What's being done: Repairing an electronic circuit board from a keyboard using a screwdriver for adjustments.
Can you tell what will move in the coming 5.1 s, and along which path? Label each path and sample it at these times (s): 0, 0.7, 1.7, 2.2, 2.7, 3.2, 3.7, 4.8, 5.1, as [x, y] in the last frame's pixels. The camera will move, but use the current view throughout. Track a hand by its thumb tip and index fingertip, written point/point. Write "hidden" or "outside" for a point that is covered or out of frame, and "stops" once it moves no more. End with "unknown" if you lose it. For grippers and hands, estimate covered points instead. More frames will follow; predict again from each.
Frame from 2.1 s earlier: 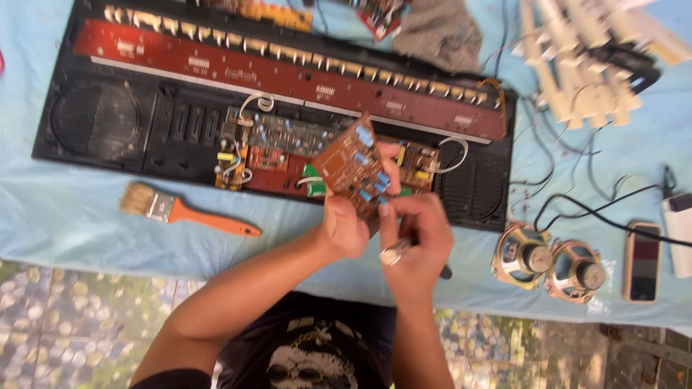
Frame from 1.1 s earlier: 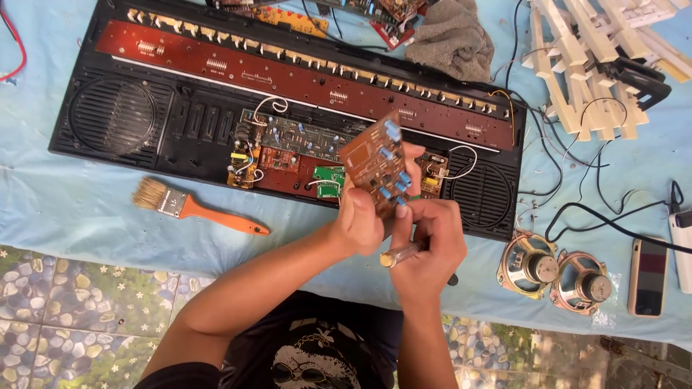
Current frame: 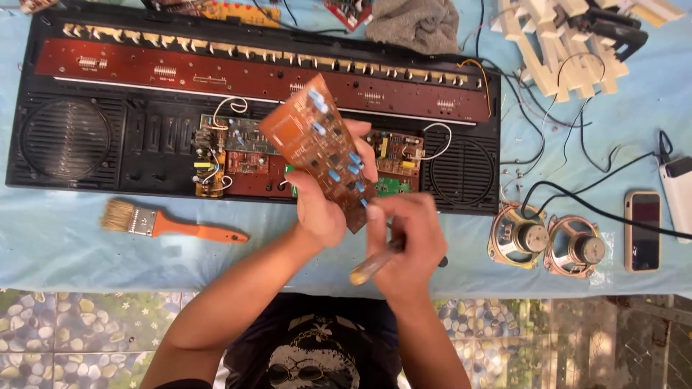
long brown circuit board with blue capacitors: [325, 155] [305, 143] [353, 160] [365, 160] [364, 159] [362, 157] [362, 157] [304, 117] [324, 133]
clear-handled screwdriver: [379, 259] [484, 201] [459, 204] [453, 192] [454, 195] [452, 207] [448, 219] [456, 219] [420, 241]
left hand: [279, 177]/[363, 129] [274, 164]/[343, 112] [314, 150]/[388, 138] [332, 156]/[395, 143] [333, 153]/[394, 142] [328, 149]/[393, 141] [328, 147]/[394, 140] [281, 104]/[323, 66] [288, 131]/[360, 98]
right hand: [379, 200]/[374, 210] [432, 152]/[427, 150] [453, 219]/[408, 208] [440, 171]/[403, 205] [435, 172]/[401, 204] [441, 185]/[401, 209] [439, 195]/[404, 210] [492, 230]/[428, 166] [404, 197]/[403, 187]

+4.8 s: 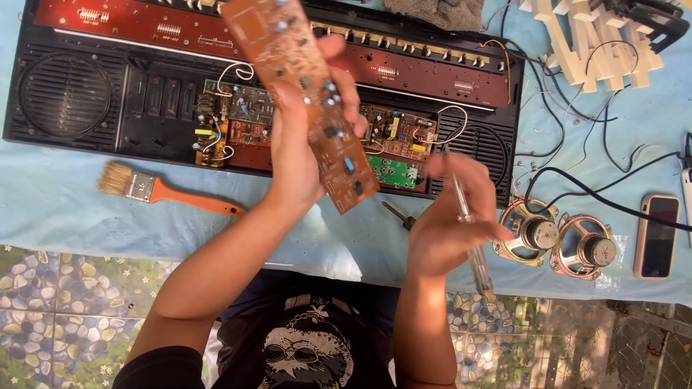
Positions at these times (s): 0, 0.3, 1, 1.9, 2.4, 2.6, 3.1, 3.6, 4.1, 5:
long brown circuit board with blue capacitors: [309, 99] [330, 120] [342, 148] [346, 159] [345, 149] [340, 140] [354, 143] [352, 140] [364, 152] [386, 151]
clear-handled screwdriver: [469, 225] [427, 244] [391, 228] [400, 233] [407, 235] [394, 235] [393, 230] [382, 227] [382, 227] [386, 239]
left hand: [283, 85]/[335, 41] [289, 117]/[373, 81] [318, 182]/[376, 110] [321, 203]/[383, 123] [318, 181]/[381, 111] [313, 171]/[382, 112] [333, 179]/[395, 116] [319, 175]/[389, 123] [338, 202]/[402, 152] [352, 192]/[417, 130]
right hand: [508, 242]/[444, 163] [414, 194]/[413, 183] [366, 189]/[377, 176] [372, 195]/[378, 196] [375, 189]/[382, 187] [370, 189]/[380, 188] [374, 188]/[382, 187] [379, 177]/[376, 187] [379, 176]/[375, 183] [382, 193]/[391, 196]

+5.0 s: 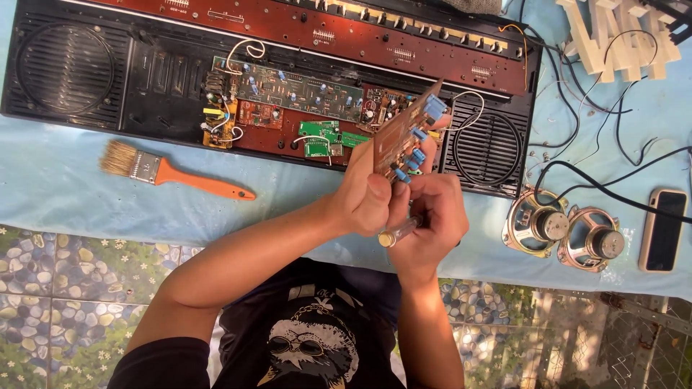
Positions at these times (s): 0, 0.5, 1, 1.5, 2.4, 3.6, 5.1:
long brown circuit board with blue capacitors: [405, 140] [403, 139] [390, 133] [362, 118] [388, 140] [394, 147] [395, 144]
clear-handled screwdriver: [401, 230] [404, 229] [432, 244] [503, 166] [487, 197] [478, 169] [490, 221]
left hand: [376, 180]/[438, 120] [376, 176]/[436, 124] [365, 162]/[420, 100] [325, 125]/[409, 83] [358, 114]/[436, 116] [363, 127]/[431, 123] [361, 132]/[426, 138]
right hand: [397, 184]/[407, 187] [404, 184]/[411, 190] [428, 192]/[430, 200] [465, 134]/[462, 153] [489, 184]/[435, 192] [487, 158]/[447, 179] [488, 227]/[444, 207]

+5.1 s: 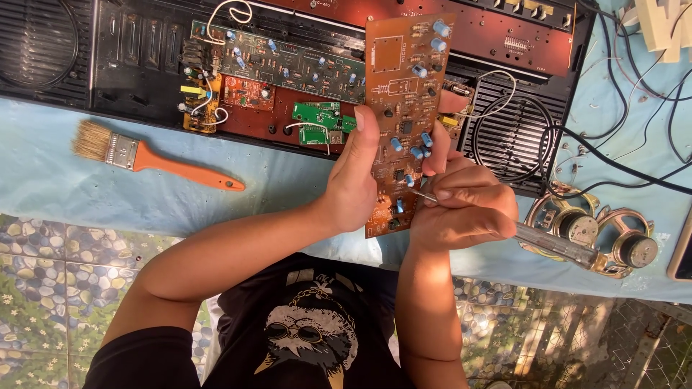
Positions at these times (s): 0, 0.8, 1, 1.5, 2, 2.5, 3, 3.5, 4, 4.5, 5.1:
long brown circuit board with blue capacitors: [402, 130] [402, 127] [403, 128] [399, 129] [400, 131] [439, 131] [379, 94] [397, 91] [386, 129] [416, 115] [388, 112]
clear-handled screwdriver: [512, 228] [510, 228] [510, 226] [509, 220] [507, 226] [558, 225] [488, 199] [457, 219] [474, 249] [499, 250] [516, 249]
left hand: [358, 113]/[443, 121] [360, 113]/[444, 128] [362, 108]/[449, 116] [357, 108]/[451, 106] [357, 105]/[454, 107] [456, 209]/[481, 128] [445, 105]/[458, 94] [455, 95]/[479, 1] outside unknown
right hand: [510, 239]/[457, 202] [497, 231]/[449, 193] [500, 219]/[452, 193] [506, 220]/[447, 195] [512, 238]/[453, 205] [576, 225]/[519, 199] [489, 139]/[460, 144] [404, 176]/[441, 169] [411, 197]/[456, 190] [436, 202]/[478, 192] [584, 267]/[504, 179]

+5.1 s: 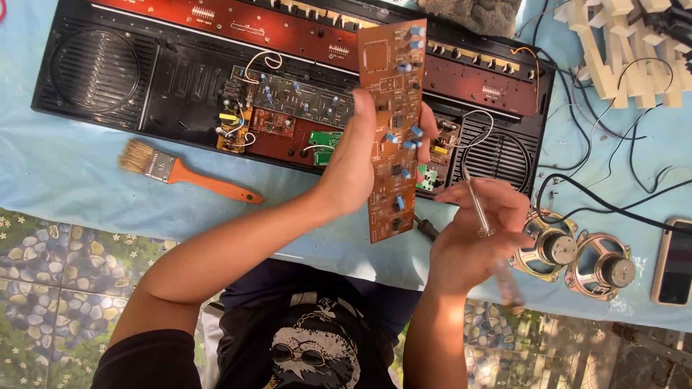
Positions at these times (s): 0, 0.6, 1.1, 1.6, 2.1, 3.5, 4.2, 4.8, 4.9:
long brown circuit board with blue capacitors: [393, 133] [397, 167] [394, 169] [394, 172] [361, 153] [367, 148] [365, 144] [364, 136] [358, 142]
clear-handled screwdriver: [490, 240] [496, 214] [486, 221] [487, 222] [423, 245] [395, 223] [391, 225] [387, 232] [412, 220]
left hand: [353, 90]/[439, 124] [360, 125]/[431, 168] [355, 126]/[419, 167] [356, 123]/[419, 168] [312, 160]/[402, 149] [342, 183]/[406, 150] [346, 176]/[406, 158] [336, 172]/[403, 144] [312, 156]/[397, 139]
right hand: [536, 244]/[479, 190] [510, 194]/[451, 204] [487, 198]/[439, 213] [495, 209]/[436, 211] [393, 193]/[409, 183] [406, 177]/[401, 183] [404, 179]/[400, 185] [400, 181]/[394, 189] [427, 180]/[420, 182]

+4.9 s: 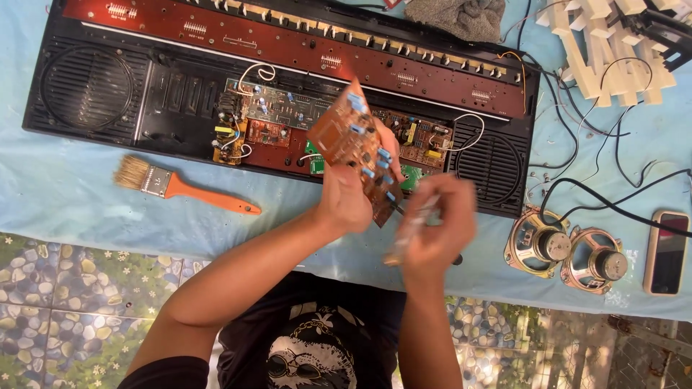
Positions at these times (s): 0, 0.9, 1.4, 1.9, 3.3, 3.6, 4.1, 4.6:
long brown circuit board with blue capacitors: [359, 155] [346, 142] [381, 166] [391, 177] [395, 182] [394, 183] [392, 179] [384, 173]
clear-handled screwdriver: [413, 225] [522, 146] [491, 227] [491, 226] [487, 242] [485, 246] [499, 251] [482, 238]
left hand: [317, 170]/[395, 149] [305, 151]/[384, 147] [336, 127]/[413, 159] [355, 139]/[416, 170] [362, 143]/[419, 180] [361, 146]/[419, 179] [354, 145]/[419, 163] [338, 146]/[414, 172]
right hand: [425, 186]/[418, 188] [533, 110]/[517, 62] [500, 200]/[463, 205] [497, 208]/[447, 222] [491, 219]/[442, 242] [488, 224]/[439, 244] [517, 237]/[448, 244] [481, 211]/[431, 230]

